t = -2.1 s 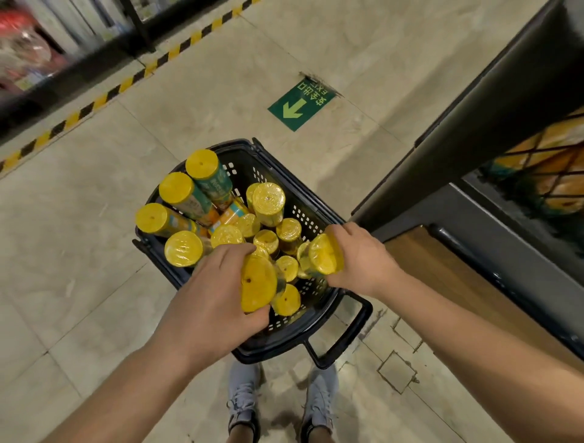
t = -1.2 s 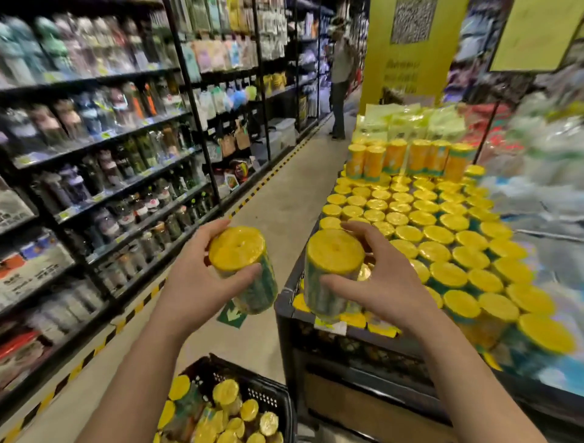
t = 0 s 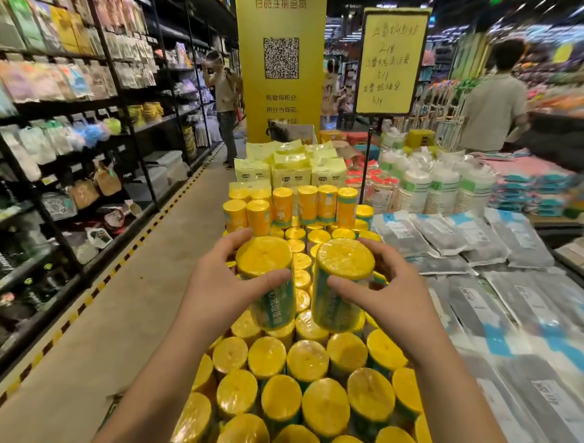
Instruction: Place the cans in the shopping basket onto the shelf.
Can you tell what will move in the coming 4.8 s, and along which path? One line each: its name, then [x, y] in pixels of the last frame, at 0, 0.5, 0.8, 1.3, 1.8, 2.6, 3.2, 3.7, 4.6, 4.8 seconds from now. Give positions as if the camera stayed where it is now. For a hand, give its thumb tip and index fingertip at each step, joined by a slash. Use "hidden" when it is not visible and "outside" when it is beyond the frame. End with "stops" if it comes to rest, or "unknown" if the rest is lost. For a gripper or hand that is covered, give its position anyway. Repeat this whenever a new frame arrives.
teal can with yellow top: [268, 281] [290, 233] [289, 215] [284, 219] stops
teal can with yellow top: [341, 284] [338, 234] [340, 223] [345, 220] [323, 214] [307, 215] stops
left hand: [288, 277]/[254, 222] [307, 217]/[283, 191] [303, 202]/[282, 183] [297, 205]/[278, 191] [292, 203]/[280, 188] [278, 213]/[267, 198] [280, 264]/[270, 238] [248, 368]/[233, 334] outside unknown
right hand: [332, 283]/[358, 234] [329, 235]/[349, 201] [332, 226]/[349, 196] [342, 229]/[357, 199] [317, 214]/[330, 191] [301, 215]/[315, 196] [300, 253]/[297, 221] [262, 362]/[248, 321] outside unknown

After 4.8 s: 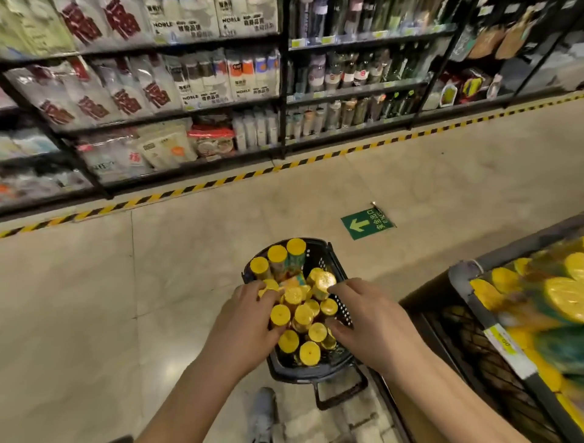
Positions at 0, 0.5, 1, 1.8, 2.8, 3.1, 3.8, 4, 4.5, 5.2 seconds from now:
orange can with yellow top: [280, 316] [280, 316] [280, 316] [278, 308] [348, 185] [488, 122] hidden hidden hidden outside
orange can with teal band and yellow top: [303, 316] [303, 316] [303, 316] [300, 316] [427, 204] outside hidden hidden hidden hidden
left hand: [288, 321]/[282, 288] [279, 319]/[277, 294] [284, 331]/[283, 305] [280, 317]/[280, 294] [358, 194]/[354, 140] [516, 110]/[516, 28] unknown
right hand: [327, 320]/[326, 290] [310, 315]/[311, 299] [309, 328]/[310, 313] [295, 326]/[305, 304] [408, 219]/[444, 175] outside unknown

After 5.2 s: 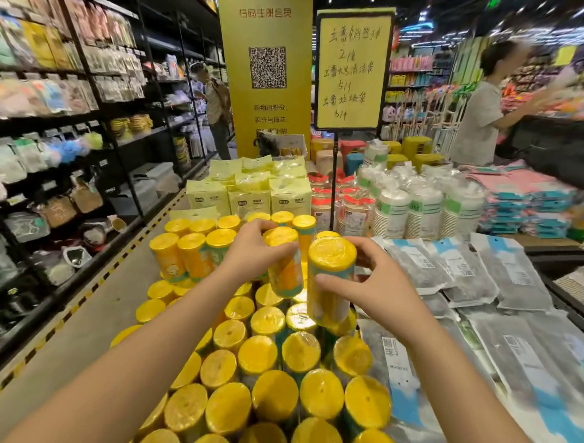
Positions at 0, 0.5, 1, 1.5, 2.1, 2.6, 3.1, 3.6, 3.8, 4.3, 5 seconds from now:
orange can with yellow top: [284, 261] [284, 248] stops
orange can with teal band and yellow top: [330, 280] [338, 264] [321, 253] [307, 249] stops
left hand: [299, 242]/[274, 222] [295, 236]/[280, 220] [294, 241]/[283, 223] [270, 253]/[264, 236] [253, 273]/[246, 246] outside/[105, 418] unknown
right hand: [318, 279]/[335, 239] [330, 267]/[343, 237] [313, 257]/[325, 229] [300, 246]/[312, 228] [288, 270]/[291, 228] outside/[109, 418] unknown

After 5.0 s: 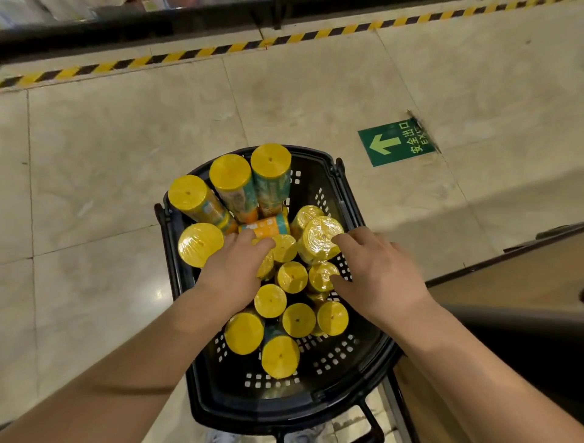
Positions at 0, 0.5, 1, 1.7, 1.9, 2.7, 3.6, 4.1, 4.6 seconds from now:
orange cartoon can with yellow top: [265, 262] [245, 262] hidden hidden hidden hidden hidden hidden hidden
left hand: [255, 275]/[273, 237] [253, 284]/[257, 225] unknown
right hand: [331, 272]/[335, 241] [311, 261]/[319, 213] unknown

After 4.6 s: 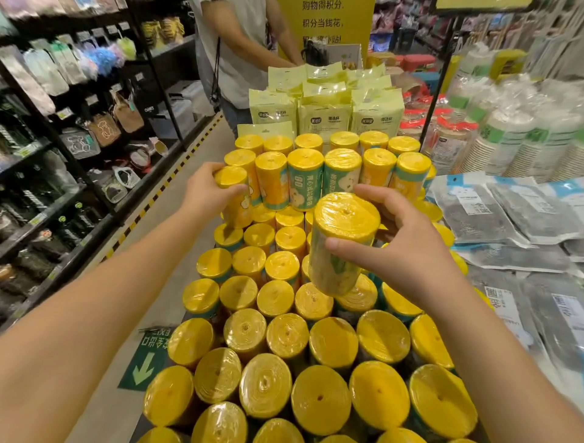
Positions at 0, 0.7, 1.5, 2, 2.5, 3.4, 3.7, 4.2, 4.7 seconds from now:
green and white can with yellow top: [341, 242] [265, 197] stops
left hand: [247, 184]/[224, 164] [214, 216]/[188, 190] [188, 258]/[175, 224] [127, 396]/[102, 342] outside outside outside outside outside
right hand: [330, 247]/[354, 181] [245, 193]/[275, 160] [250, 208]/[276, 162] [153, 415]/[136, 349] outside outside outside outside outside

